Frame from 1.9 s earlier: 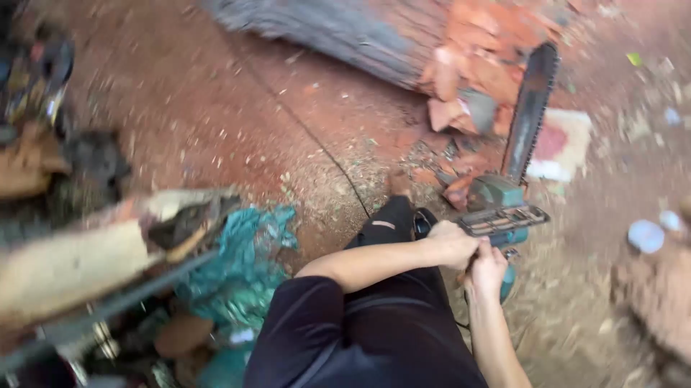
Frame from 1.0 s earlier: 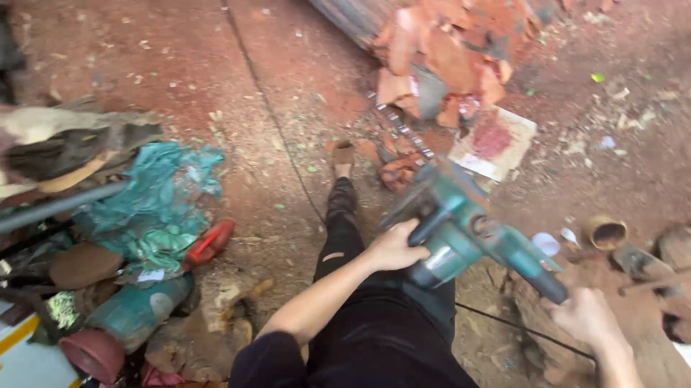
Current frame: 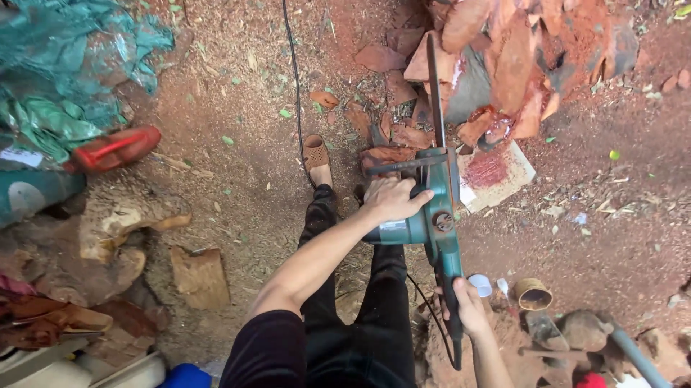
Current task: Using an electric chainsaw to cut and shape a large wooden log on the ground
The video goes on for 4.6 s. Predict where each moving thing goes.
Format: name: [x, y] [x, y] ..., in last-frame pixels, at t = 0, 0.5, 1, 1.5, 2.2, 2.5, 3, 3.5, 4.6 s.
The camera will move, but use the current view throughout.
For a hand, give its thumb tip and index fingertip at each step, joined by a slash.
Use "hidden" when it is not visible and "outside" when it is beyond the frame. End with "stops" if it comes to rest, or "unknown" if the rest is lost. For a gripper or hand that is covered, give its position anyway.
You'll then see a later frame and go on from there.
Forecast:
teal electric chainsaw: [435, 205] [424, 177] [421, 177] [424, 164] [415, 163] [412, 169] [416, 161] [415, 161] [412, 175]
left hand: [434, 190]/[406, 201] [424, 160]/[395, 170] [425, 161]/[393, 168] [433, 151]/[403, 154] [421, 152]/[401, 145] [418, 157]/[398, 152] [420, 146]/[403, 142] [419, 147]/[401, 143] [413, 161]/[397, 159]
right hand: [457, 279]/[436, 291] [441, 249]/[419, 263] [431, 247]/[406, 257] [428, 238]/[399, 243] [418, 234]/[388, 237] [416, 239]/[387, 242] [417, 230]/[388, 234] [416, 231]/[387, 236] [420, 243]/[392, 249]

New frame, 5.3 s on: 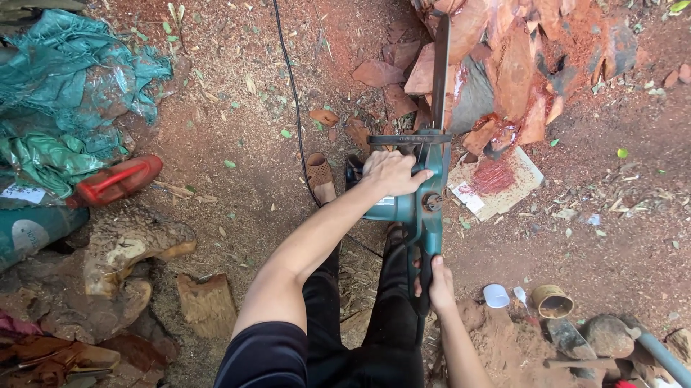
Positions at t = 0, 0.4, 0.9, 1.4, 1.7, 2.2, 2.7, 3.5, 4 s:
teal electric chainsaw: [429, 185] [424, 189] [425, 189] [424, 192] [419, 193] [415, 202] [417, 213] [414, 207] [417, 191]
left hand: [429, 174]/[411, 172] [424, 176]/[404, 174] [427, 176]/[409, 174] [425, 179]/[408, 178] [421, 178]/[403, 176] [416, 189]/[399, 184] [422, 202]/[394, 203] [412, 198]/[397, 193] [416, 179]/[400, 171]
right hand: [441, 255]/[414, 265] [433, 257]/[406, 267] [437, 256]/[409, 266] [436, 259]/[408, 269] [429, 259]/[404, 272] [425, 271]/[402, 282] [429, 284]/[405, 300] [426, 279]/[399, 292] [431, 264]/[407, 278]

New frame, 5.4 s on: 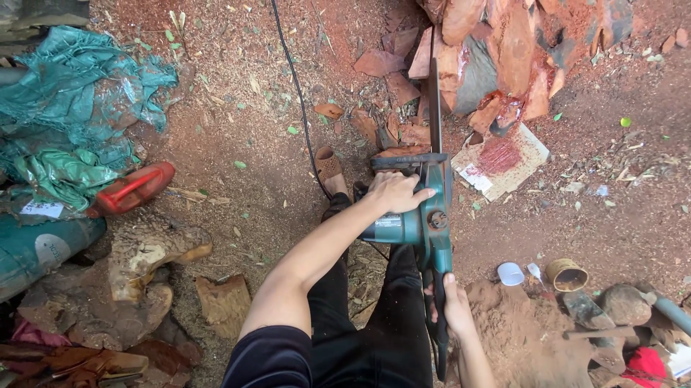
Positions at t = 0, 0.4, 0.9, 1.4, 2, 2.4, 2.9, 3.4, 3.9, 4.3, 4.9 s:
teal electric chainsaw: [432, 205] [431, 186] [422, 214] [450, 208] [462, 198] [459, 201] [457, 209] [457, 200] [458, 197] [454, 223] [501, 235]
left hand: [435, 190]/[413, 185] [433, 172]/[406, 177] [423, 200]/[397, 209] [450, 195]/[422, 199] [464, 188]/[439, 191] [464, 191]/[440, 186] [462, 200]/[436, 202] [463, 190]/[438, 194] [464, 186]/[438, 192] [455, 212]/[437, 224] [504, 229]/[475, 229]
right hand: [451, 273]/[428, 293] [449, 253]/[425, 275] [446, 278]/[441, 299] [475, 273]/[469, 302] [490, 262]/[473, 281] [487, 265]/[472, 283] [483, 272]/[469, 291] [483, 264]/[469, 282] [485, 259]/[470, 279] [484, 285]/[482, 305] [557, 289]/[555, 301]

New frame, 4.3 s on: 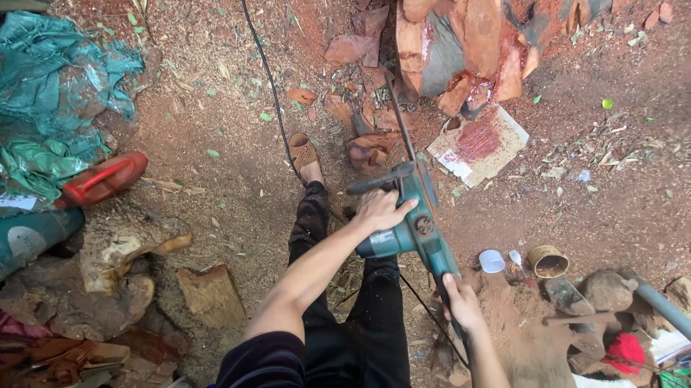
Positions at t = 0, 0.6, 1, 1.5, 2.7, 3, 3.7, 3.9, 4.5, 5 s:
teal electric chainsaw: [416, 211] [462, 224] [459, 191] [463, 183] [481, 187] [487, 193] [499, 193] [502, 192] [516, 208] [534, 203]
left hand: [415, 200]/[398, 212] [459, 217]/[436, 218] [458, 177]/[437, 190] [463, 170]/[446, 184] [475, 175]/[459, 192] [479, 182]/[465, 197] [487, 186]/[476, 199] [491, 187]/[479, 198] [504, 204]/[490, 212] [522, 202]/[502, 196]
right hand: [445, 274]/[444, 295] [516, 278]/[516, 291] [512, 248]/[521, 288] [513, 243]/[513, 270] [541, 242]/[545, 268] [546, 250]/[547, 257] [564, 250]/[577, 264] [570, 251]/[579, 262] [589, 266]/[592, 262] [625, 249]/[643, 257]

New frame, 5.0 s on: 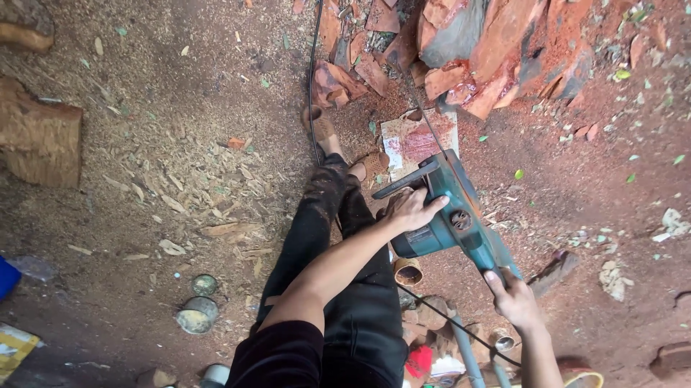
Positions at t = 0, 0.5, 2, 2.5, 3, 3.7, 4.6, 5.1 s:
teal electric chainsaw: [448, 207] [383, 203] [358, 225] [368, 76] [333, 22] [393, 23] [366, 8] [387, 31]
left hand: [445, 197]/[425, 191] [386, 212]/[374, 198] [347, 209]/[347, 195] [371, 45]/[375, 36] [361, 49]/[369, 1] [430, 53]/[415, 17] [401, 40]/[392, 3] [414, 63]/[411, 15]
right hand: [488, 272]/[492, 285] [391, 282]/[397, 262] unknown

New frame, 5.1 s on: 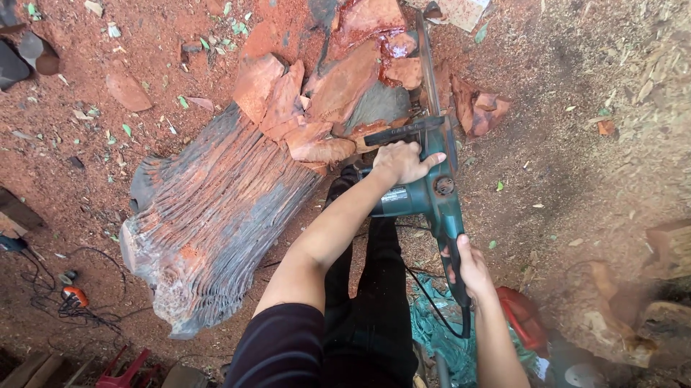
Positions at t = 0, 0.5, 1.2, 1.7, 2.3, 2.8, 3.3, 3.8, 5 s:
teal electric chainsaw: [437, 170] [440, 192] [441, 202] [442, 210] [443, 213] [439, 216] [445, 198] [442, 182] [453, 213]
left hand: [445, 152]/[414, 164] [450, 176]/[417, 185] [450, 188]/[418, 196] [452, 197]/[418, 205] [455, 199]/[420, 208] [450, 204]/[419, 219] [454, 187]/[418, 193] [448, 169]/[421, 173] [465, 202]/[432, 205]
right hand: [464, 237]/[444, 257] [467, 259]/[446, 275] [469, 271]/[448, 286] [470, 277]/[449, 291] [470, 279]/[449, 293] [460, 279]/[445, 297] [466, 265]/[452, 272] [467, 246]/[451, 264] [469, 276]/[454, 286]

